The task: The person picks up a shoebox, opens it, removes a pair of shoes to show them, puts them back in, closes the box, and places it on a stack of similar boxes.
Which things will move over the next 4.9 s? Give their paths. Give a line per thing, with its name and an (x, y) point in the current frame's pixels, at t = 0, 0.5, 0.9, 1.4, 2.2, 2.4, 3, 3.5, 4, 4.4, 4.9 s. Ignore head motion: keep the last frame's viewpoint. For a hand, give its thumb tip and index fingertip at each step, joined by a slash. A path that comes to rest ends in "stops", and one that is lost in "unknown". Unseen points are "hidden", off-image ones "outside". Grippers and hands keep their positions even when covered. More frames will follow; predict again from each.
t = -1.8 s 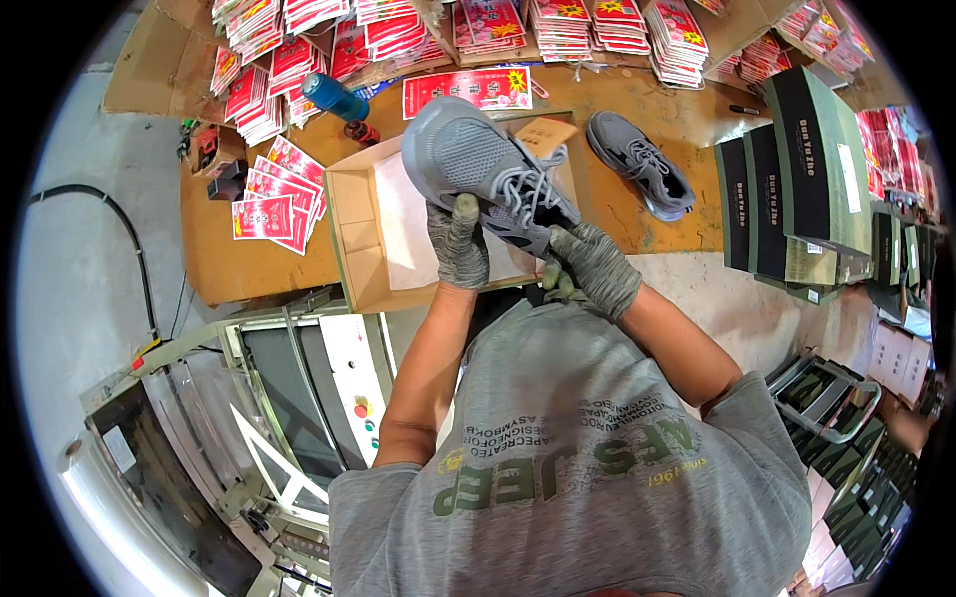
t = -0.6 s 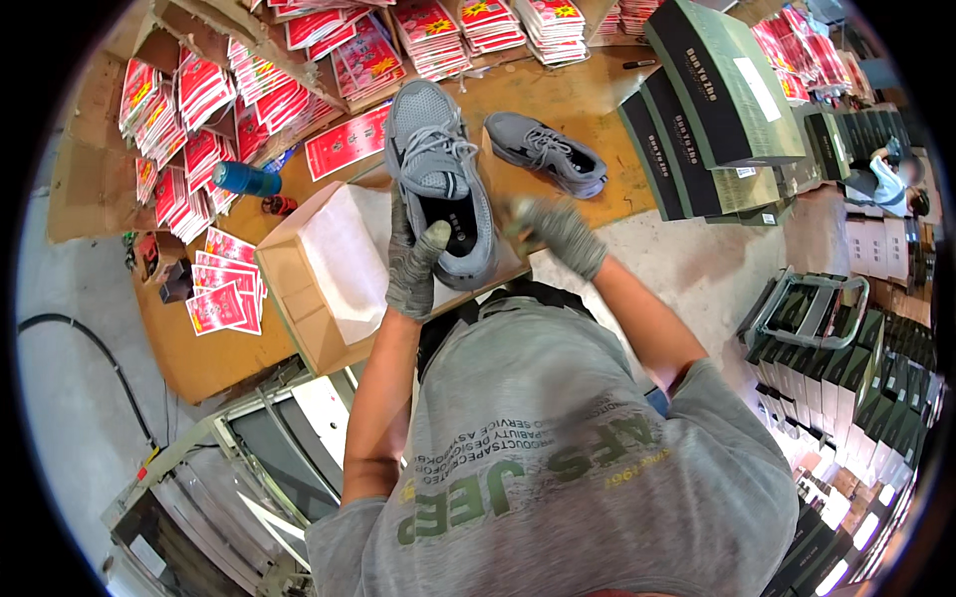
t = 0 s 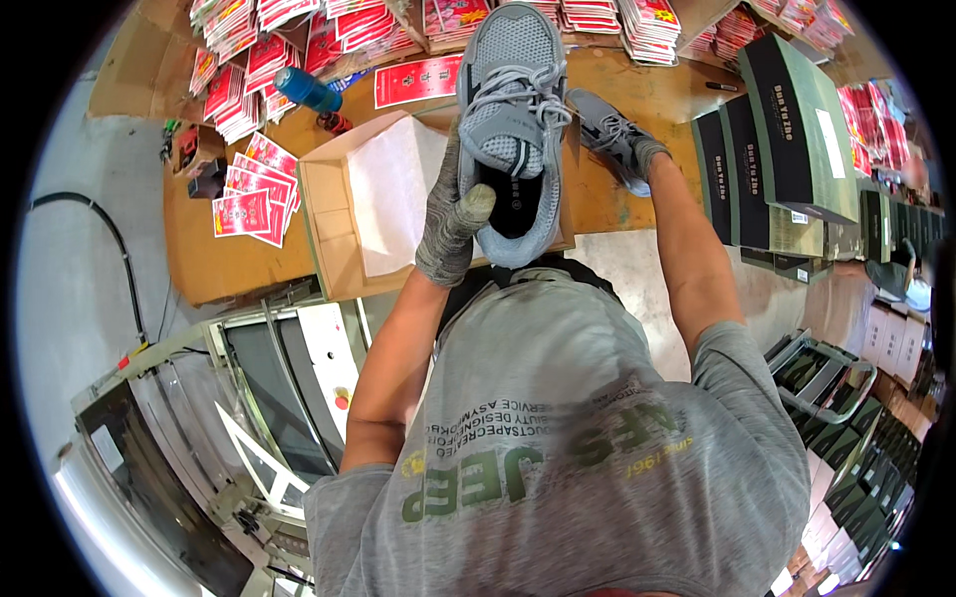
light gray mesh sneaker: (511, 134) (510, 145) (503, 166) (524, 141) (543, 125) (540, 136) (470, 179) (458, 187) stops
light gray mesh sneaker: (612, 140) (602, 162) (600, 164) (597, 139) (625, 124) (609, 143) (595, 160) (576, 149) (542, 114) (522, 178) (524, 174)
white tissue paper sheet: (394, 194) (394, 194) (394, 194) (394, 194) (394, 194) (394, 194) (394, 194) (394, 194) (437, 163) (442, 176) (461, 183)
left hand: (490, 197)/(474, 125) (507, 185)/(467, 128) (476, 198)/(479, 157) (524, 199)/(485, 135) (544, 184)/(504, 111) (544, 183)/(507, 121) (518, 209)/(471, 165) (554, 200)/(543, 153) (476, 199)/(466, 182) (458, 208)/(417, 180) (473, 207)/(414, 184)
right hand: (617, 127)/(610, 128) (627, 164)/(624, 166) (614, 190)/(618, 174) (625, 212)/(638, 146) (589, 218)/(644, 146) (603, 192)/(627, 155) (600, 224)/(627, 176) (581, 215)/(599, 161) (587, 174)/(578, 95) (521, 139)/(495, 128) (519, 204)/(539, 149)

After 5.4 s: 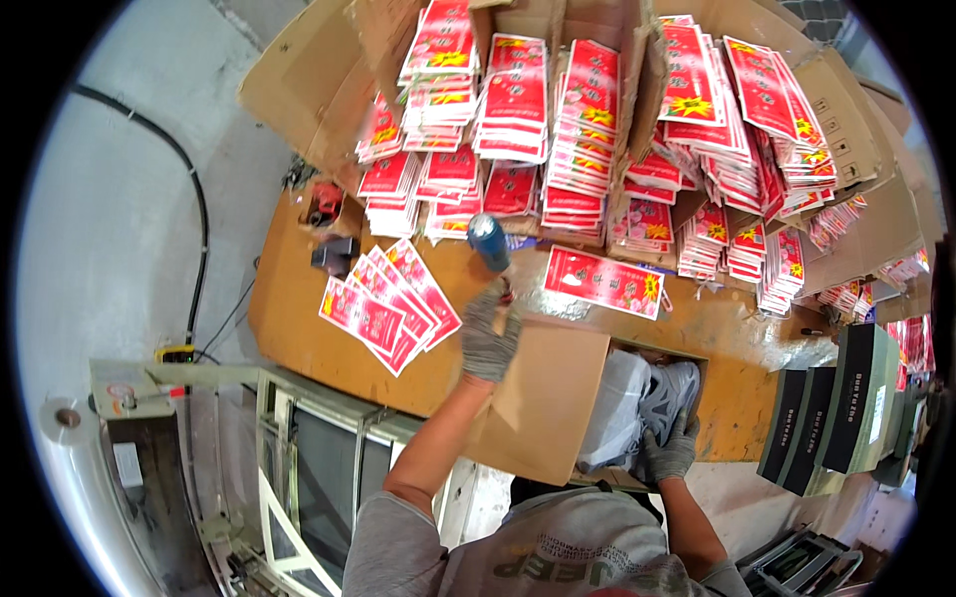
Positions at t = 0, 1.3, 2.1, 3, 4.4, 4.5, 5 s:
red printed packet: (515, 93) (520, 83) (517, 90) (499, 189) (471, 176) (490, 194) (649, 408)
left hand: (517, 311)/(502, 285) (518, 110)/(510, 81) (515, 152)/(521, 118) (495, 217)/(498, 211) (445, 169)/(445, 163) (469, 222)/(470, 213) (620, 492)/(623, 483)

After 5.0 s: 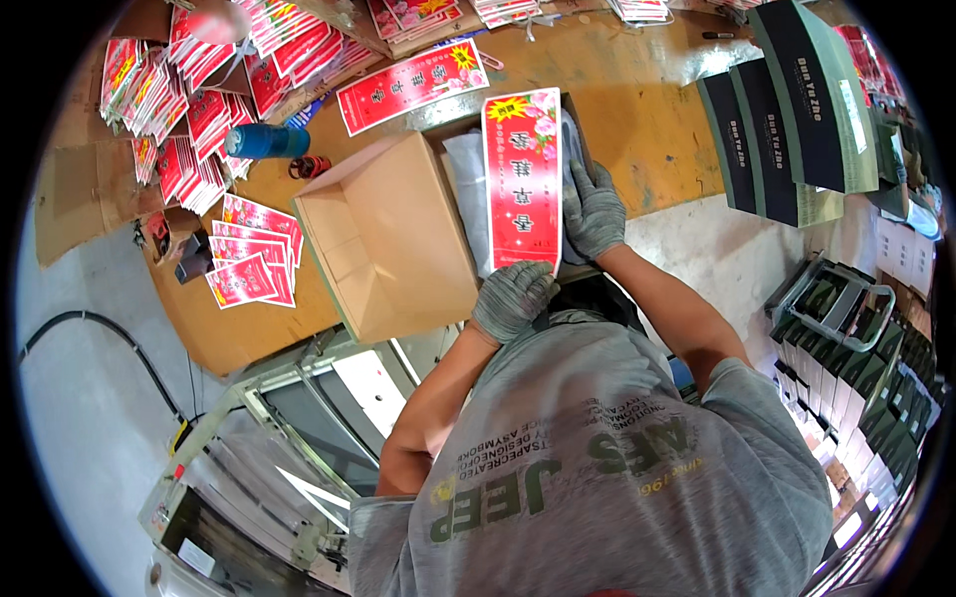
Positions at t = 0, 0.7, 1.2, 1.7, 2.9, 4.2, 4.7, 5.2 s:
olive green shoebox with white label: (456, 221) (457, 230) (524, 192) (519, 199) (478, 184) (505, 195) (503, 192) (487, 190)
red printed packet: (524, 182) (507, 202) hidden hidden hidden hidden hidden hidden
small red handheld scanner: (309, 167) (309, 167) (309, 167) (309, 167) (530, 171) (348, 160) stops
left hand: (548, 294)/(545, 282) (476, 312)/(454, 305) (500, 274)/(483, 265) (478, 196)/(451, 181) (460, 222)/(510, 214) (403, 212)/(391, 210) (451, 229)/(449, 244) (461, 251)/(445, 241)
right hand: (562, 193)/(578, 162) (569, 217)/(565, 169) (575, 187)/(576, 157) (581, 213)/(592, 212) (498, 190)/(516, 149) (587, 220)/(585, 220) (578, 222)/(576, 209) (548, 251)/(557, 199)

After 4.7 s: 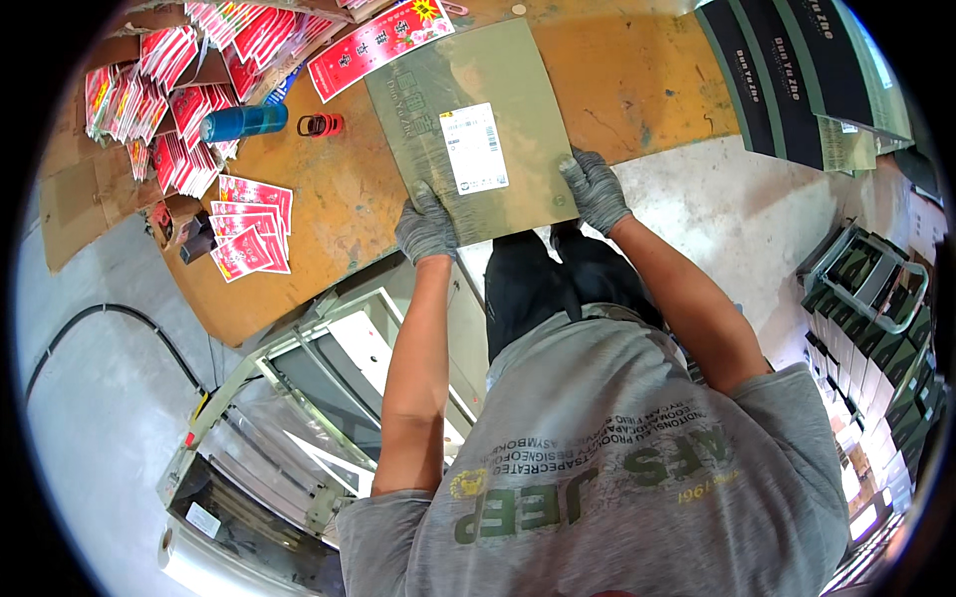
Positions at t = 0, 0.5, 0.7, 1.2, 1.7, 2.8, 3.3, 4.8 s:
olive green shoebox with white label: (474, 137) (457, 136) (537, 143) (783, 493) outside outside outside hidden
left hand: (422, 180)/(429, 197) (442, 203)/(426, 195) (545, 203)/(542, 187) (672, 342)/(681, 332) (731, 380)/(737, 373) (813, 394)/(814, 394) (813, 405)/(814, 404) (763, 370)/(766, 362)
right hand: (561, 164)/(564, 151) (523, 195)/(536, 139) (597, 234)/(636, 164) (716, 522)/(741, 503) outside outside outside (785, 501)/(787, 501)

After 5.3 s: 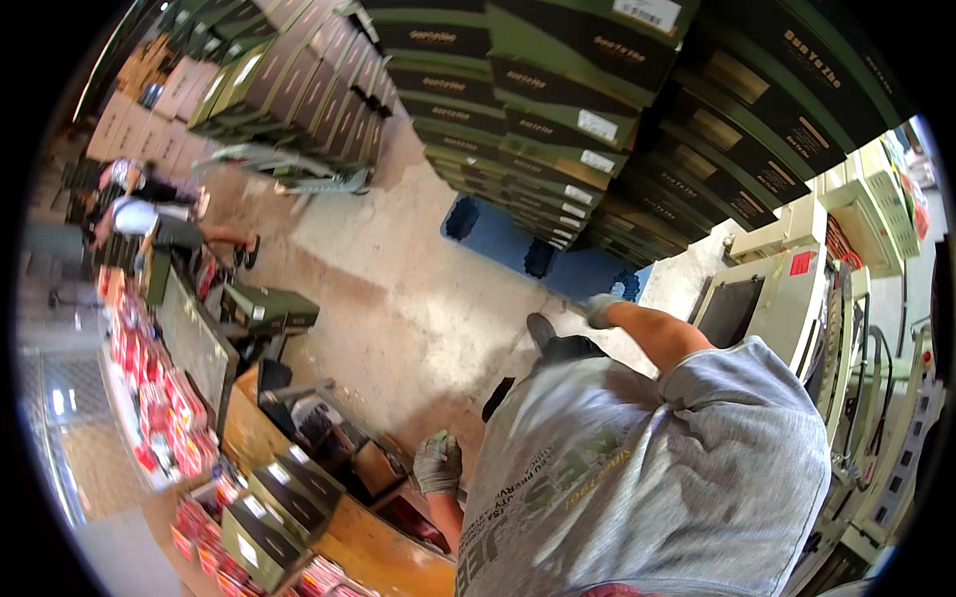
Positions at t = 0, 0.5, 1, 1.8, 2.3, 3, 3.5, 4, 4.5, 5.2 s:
olive green shoebox with white label: (261, 540) (261, 540) (261, 540) (264, 548) (420, 561) (445, 578) (448, 584) (448, 581) outside outside
left hand: (456, 438)/(450, 433) (481, 530)/(474, 526) (456, 533)/(451, 529) (470, 557)/(467, 558) (465, 593)/(470, 591) (476, 592)/(480, 586) outside/(481, 593) (472, 596)/(482, 590) outside outside
right hand: (597, 319)/(598, 316) (521, 394)/(525, 388) (403, 460)/(392, 445) (273, 545)/(280, 539) (420, 534)/(431, 526) (405, 556)/(411, 550) (423, 575)/(426, 563) (423, 575)/(424, 563) (377, 591)/(399, 585) (411, 574)/(411, 567)

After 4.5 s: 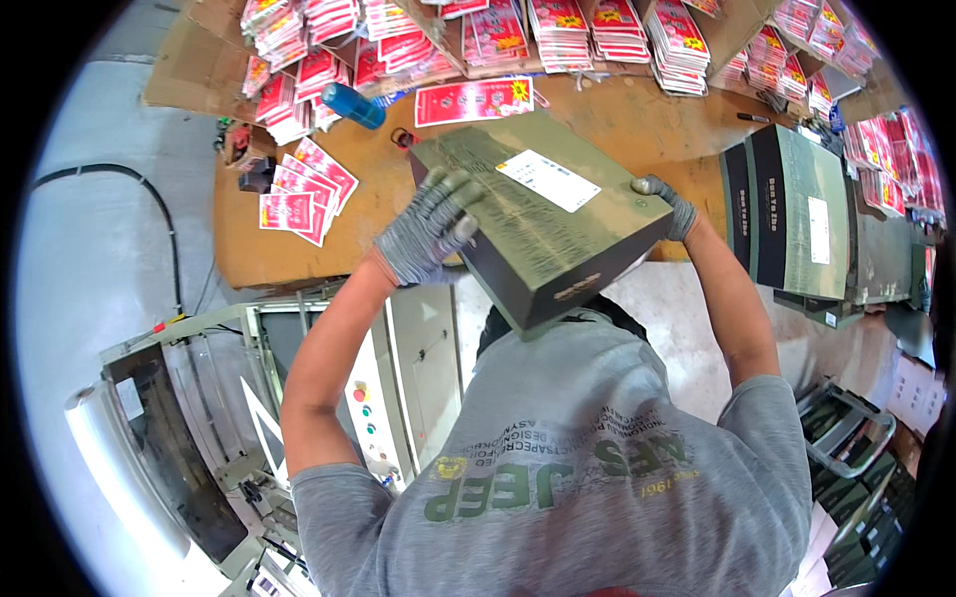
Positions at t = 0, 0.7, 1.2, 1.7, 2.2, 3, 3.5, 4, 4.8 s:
olive green shoebox with white label: (541, 209) (465, 229) (478, 208) (492, 209) stops
white tissue paper sheet: hidden (533, 213) (533, 213) (498, 207) (428, 244) (451, 220) (455, 238) (459, 215) (464, 229)
gray and black sneaker: hidden (570, 202) (570, 202) (570, 202) (579, 210) (618, 183) (638, 194) stops
gray and black sneaker: hidden hidden hidden (527, 218) (527, 218) (527, 218) (527, 218) (534, 207) (637, 193)
left hand: (470, 260)/(485, 214) (322, 231)/(337, 221) (400, 232)/(372, 219) (476, 242)/(469, 239) (521, 259)/(490, 213) (520, 253)/(496, 212) (520, 264)/(497, 225) (484, 226)/(458, 210) (501, 249)/(485, 227)
right hand: (639, 176)/(605, 189) (587, 190)/(587, 182) (600, 203)/(603, 202) (601, 218)/(609, 211) (549, 188)/(538, 181) (655, 208)/(672, 200) (618, 222)/(618, 211) (540, 215)/(543, 203) (670, 208)/(682, 186)

